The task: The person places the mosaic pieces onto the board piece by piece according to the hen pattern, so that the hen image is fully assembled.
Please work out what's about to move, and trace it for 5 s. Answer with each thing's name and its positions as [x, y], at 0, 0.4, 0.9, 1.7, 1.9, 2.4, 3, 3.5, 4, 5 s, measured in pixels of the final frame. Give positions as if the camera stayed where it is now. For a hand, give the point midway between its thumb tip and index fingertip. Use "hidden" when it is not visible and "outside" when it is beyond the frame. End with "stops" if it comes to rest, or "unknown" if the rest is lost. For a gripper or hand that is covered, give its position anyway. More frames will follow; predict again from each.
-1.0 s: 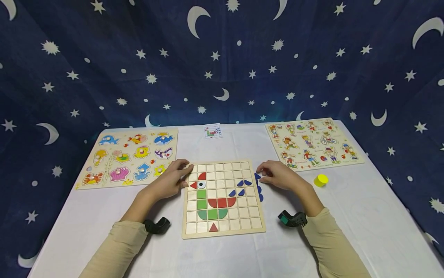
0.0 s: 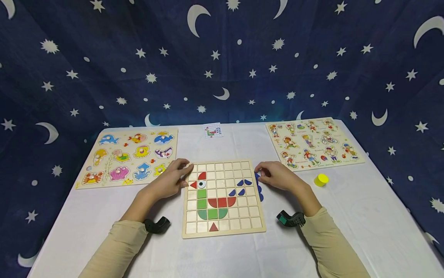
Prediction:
blue half-round mosaic piece: [257, 176] [258, 175] [257, 174] [249, 191] stops
right hand: [259, 177] [259, 176] [258, 176] [250, 194] [250, 194] [250, 195] [251, 194] [252, 194] [259, 179] [261, 181]

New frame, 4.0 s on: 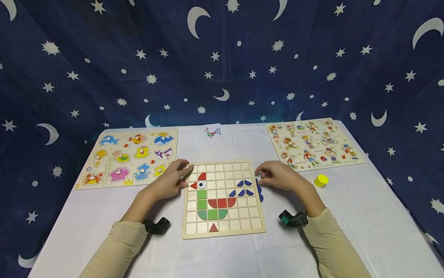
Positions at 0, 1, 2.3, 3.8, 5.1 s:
blue half-round mosaic piece: [257, 182] [259, 181] [258, 175] [244, 202] [244, 202]
right hand: [259, 180] [261, 182] [258, 179] [245, 205] [260, 188]

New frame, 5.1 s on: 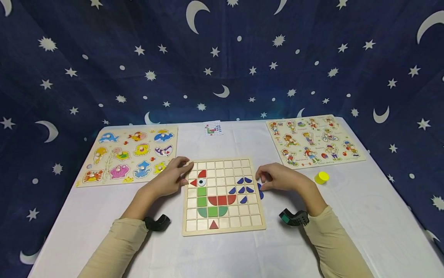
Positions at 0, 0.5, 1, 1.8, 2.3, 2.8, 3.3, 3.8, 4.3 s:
blue half-round mosaic piece: [259, 186] [261, 182] [261, 182] [260, 179] [258, 183] [255, 191] [252, 199] stops
right hand: [261, 186] [260, 184] [265, 184] [264, 181] [261, 186] [258, 194] [256, 201] stops

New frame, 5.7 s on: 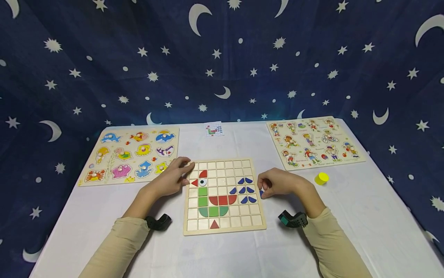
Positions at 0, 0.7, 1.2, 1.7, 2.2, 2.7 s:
blue half-round mosaic piece: [262, 192] [262, 193] [262, 192] [261, 193] [255, 206] [253, 209]
right hand: [264, 195] [266, 195] [266, 196] [263, 196] [258, 210] [255, 212]

